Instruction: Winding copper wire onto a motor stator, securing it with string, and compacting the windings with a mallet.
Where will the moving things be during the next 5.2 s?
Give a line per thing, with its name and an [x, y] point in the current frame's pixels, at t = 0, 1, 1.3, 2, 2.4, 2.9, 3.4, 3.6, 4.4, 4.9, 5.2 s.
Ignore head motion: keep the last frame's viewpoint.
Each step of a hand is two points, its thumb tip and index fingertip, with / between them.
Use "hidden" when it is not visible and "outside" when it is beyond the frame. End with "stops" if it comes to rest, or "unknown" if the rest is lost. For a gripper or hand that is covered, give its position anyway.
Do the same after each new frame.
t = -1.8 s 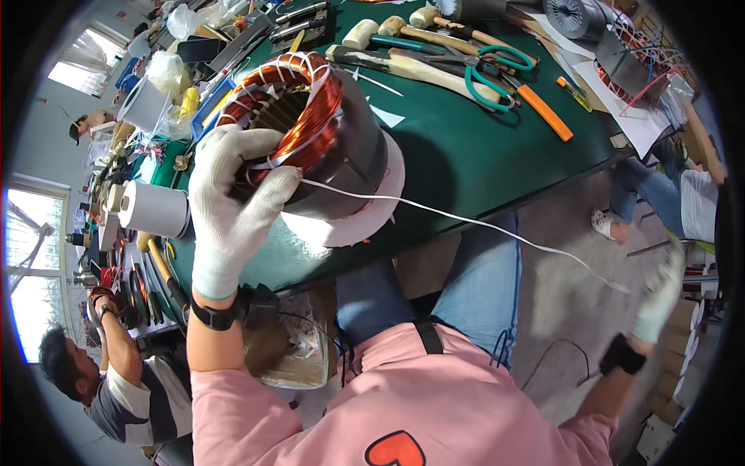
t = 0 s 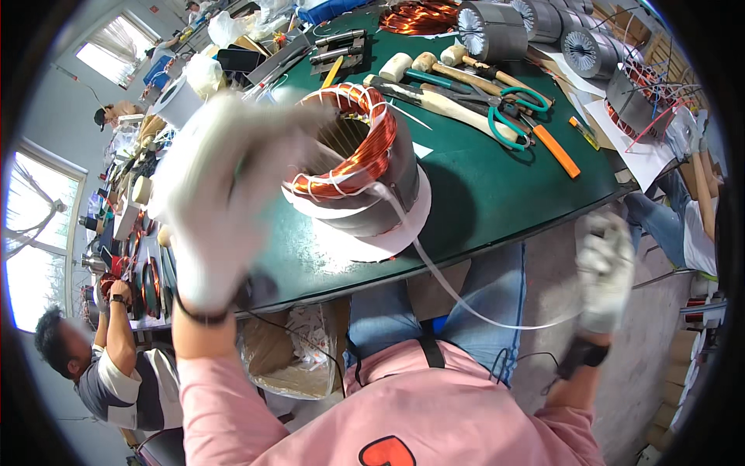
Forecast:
copper-wound motor stator: [353, 157] [352, 158] [347, 160] [323, 152] [319, 151] [329, 150] [330, 152] [331, 152] [328, 153] [332, 151] [333, 148]
white binding string: [442, 280] [441, 223] [425, 258] [442, 279] [387, 244] [406, 162] hidden hidden hidden hidden hidden
metal lacing needle: hidden hidden hidden [532, 226] [422, 180] [395, 158] [399, 162] [400, 164] [397, 167] [395, 169] [394, 202]
left hand: [287, 153]/[303, 137] [359, 182]/[334, 160] [333, 205]/[304, 167] [349, 200]/[335, 173] [339, 217]/[319, 182] [362, 231]/[336, 196] [362, 230]/[339, 199] [362, 231]/[338, 196] stops
right hand: [619, 238]/[607, 227] [370, 261]/[371, 253] [684, 367]/[692, 354] [533, 245]/[519, 251] [471, 183]/[421, 158] [437, 134]/[396, 132] [416, 120]/[389, 125] [430, 123]/[413, 124] [422, 158]/[405, 145] [439, 144]/[407, 139] [377, 170]/[375, 148]

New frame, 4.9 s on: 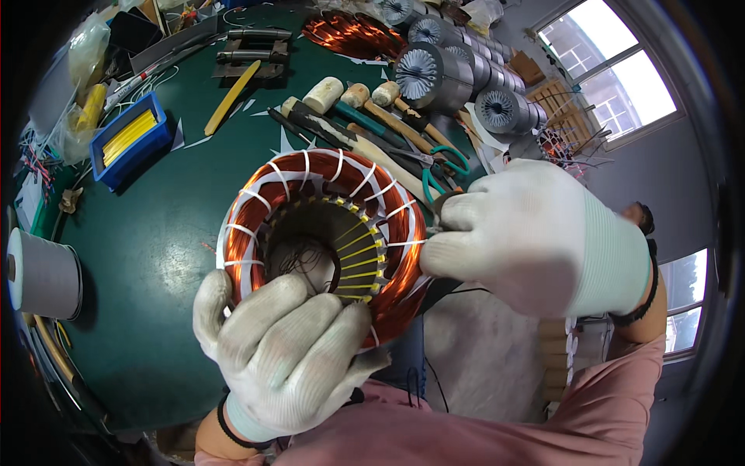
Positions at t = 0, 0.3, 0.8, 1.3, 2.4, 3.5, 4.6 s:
copper-wound motor stator: [322, 248] [326, 246] [322, 247] [312, 243] [306, 246] [328, 253] [318, 259]
white binding string: hidden hidden hidden [383, 351] [381, 345] [471, 306] [373, 316]
metal lacing needle: [419, 287] [403, 316] [382, 354] [366, 380] hidden hidden [402, 327]
left hand: [382, 354]/[345, 317] [376, 350]/[349, 317] [377, 352]/[349, 313] [360, 350]/[339, 290] [380, 304]/[346, 248] [370, 336]/[404, 325] unknown
right hand: [475, 270]/[446, 260] [442, 312]/[452, 292] [470, 304]/[465, 284] [402, 385]/[384, 377] [403, 364]/[375, 365] [585, 309]/[586, 310] [403, 355]/[381, 356]

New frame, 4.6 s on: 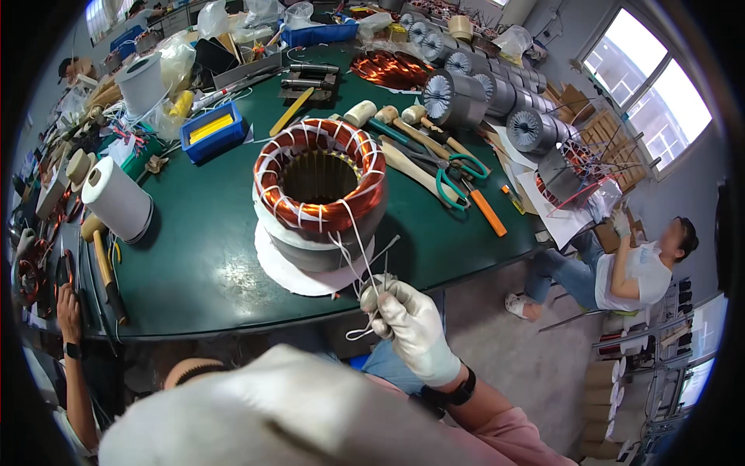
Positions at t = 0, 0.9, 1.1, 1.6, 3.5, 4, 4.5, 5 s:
copper-wound motor stator: [320, 192] [320, 192] [320, 192] [340, 200] [339, 193] [346, 195] [339, 201] [344, 191]
white binding string: [361, 254] [310, 261] [312, 251] [330, 248] [383, 298] [348, 249] [379, 242] [462, 264]
metal lacing needle: [385, 270] [375, 258] [381, 259] [402, 265] [533, 349] hidden hidden hidden
left hand: [198, 259]/[184, 278] [309, 384]/[316, 382] [325, 389]/[339, 390] [340, 205]/[334, 185] [329, 232]/[302, 198] [325, 181]/[319, 183] [248, 83]/[266, 68] [347, 212]/[368, 201]
right hand: [381, 294]/[367, 299] [333, 294]/[325, 302] [332, 293]/[322, 304] [340, 300]/[335, 307] [566, 332]/[568, 316] [360, 276]/[326, 278] [399, 265]/[368, 244] [610, 309]/[605, 301]

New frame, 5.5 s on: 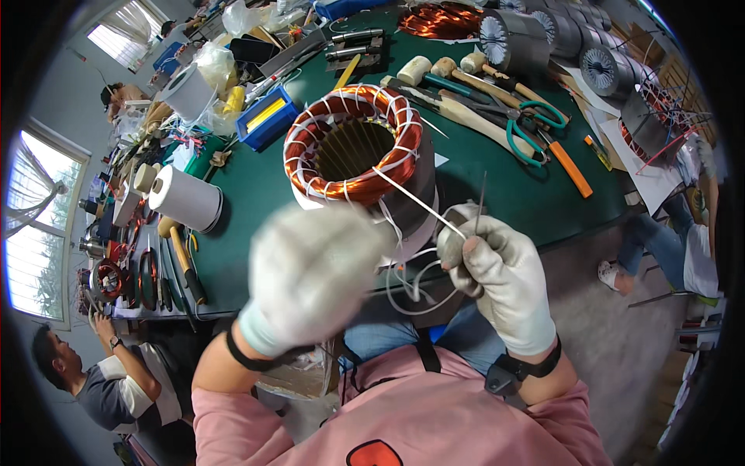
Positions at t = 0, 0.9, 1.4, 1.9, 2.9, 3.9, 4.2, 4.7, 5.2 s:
copper-wound motor stator: [359, 157] [347, 138] [361, 155] [363, 156] [361, 166] stops
white binding string: [425, 210] [403, 204] [386, 204] [480, 261] [417, 209] [408, 100] [468, 218] [456, 217] [422, 206]
metal lacing needle: [481, 200] hidden hidden hidden [308, 92] hidden hidden [539, 189] [444, 192]
left hand: [365, 262]/[380, 229] [365, 186]/[361, 164] [380, 198]/[368, 170] [367, 214]/[349, 172] [276, 89]/[290, 74] [362, 145]/[362, 130] [354, 156]/[340, 147] [371, 205]/[383, 199] [357, 223]/[358, 193]
right hand: [461, 235]/[440, 247] [430, 268]/[400, 256] [390, 274]/[391, 267] [669, 317]/[672, 296] [444, 236]/[407, 216] [352, 113]/[361, 105] [557, 298]/[561, 291] [526, 220]/[502, 217] [459, 218]/[438, 242]

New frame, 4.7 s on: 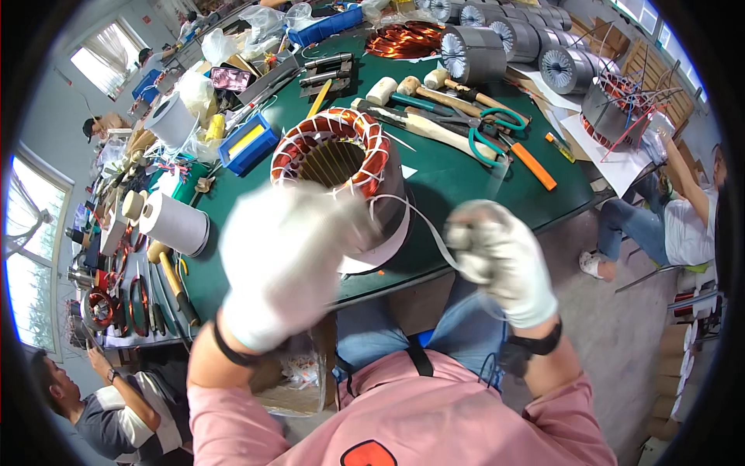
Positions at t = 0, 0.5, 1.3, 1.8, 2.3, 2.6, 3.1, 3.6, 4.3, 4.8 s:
white binding string: [425, 221] [387, 211] [376, 238] [495, 271] [472, 256] [411, 254] [400, 244] [375, 208] [347, 257] [391, 190]
metal lacing needle: [498, 186] [405, 197] hidden hidden [620, 306] [415, 208] [391, 193] hidden hidden [395, 129]
left hand: [345, 216]/[355, 210] [336, 235]/[334, 207] [359, 214]/[348, 184] [361, 224]/[342, 189] [346, 217]/[331, 186] [350, 215]/[336, 186] [356, 217]/[344, 188] [359, 216]/[345, 188] [359, 207]/[343, 185] [354, 207]/[343, 185]
right hand: [489, 216]/[467, 217] [420, 218]/[404, 241] [357, 280]/[362, 282] [691, 353]/[695, 324] [660, 306]/[668, 287] [441, 205]/[436, 192] [419, 192]/[409, 177] [395, 200]/[396, 166] [306, 455]/[291, 445] [435, 174]/[406, 152]

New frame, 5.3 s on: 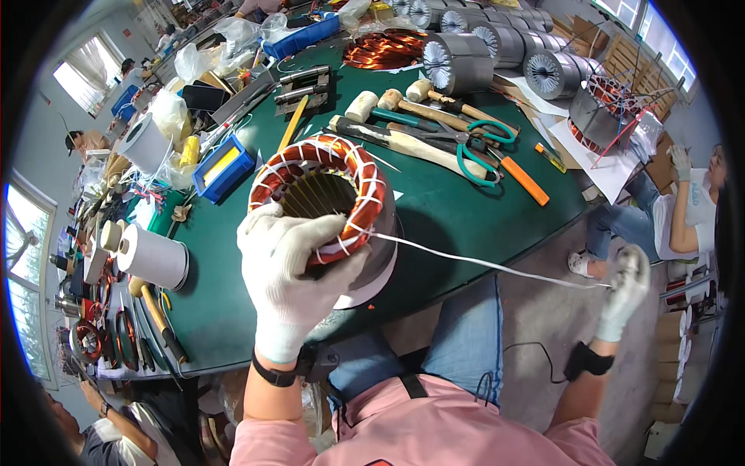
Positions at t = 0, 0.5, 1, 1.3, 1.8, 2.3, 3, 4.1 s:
white binding string: [477, 262] [388, 265] [386, 300] [372, 271] [386, 281] [378, 297] [349, 262] hidden
metal lacing needle: [398, 180] [417, 199] [436, 218] [397, 255] hidden hidden [355, 318] [330, 326]
green-handled scissors: [473, 142] [473, 142] [473, 142] [473, 142] [473, 142] [471, 151] [483, 262] [490, 190]
left hand: [349, 248]/[334, 224] [347, 246]/[330, 225] [351, 237]/[336, 219] [348, 254]/[332, 226] [422, 357]/[428, 333] [335, 354]/[346, 343] [352, 277]/[345, 271] [318, 326]/[315, 325]
right hand: [631, 253]/[626, 243] [409, 288]/[398, 296] [429, 238]/[400, 271] [401, 291]/[381, 295] [426, 352]/[414, 314] [481, 160]/[468, 128] [492, 310]/[465, 241] [501, 213]/[488, 168]

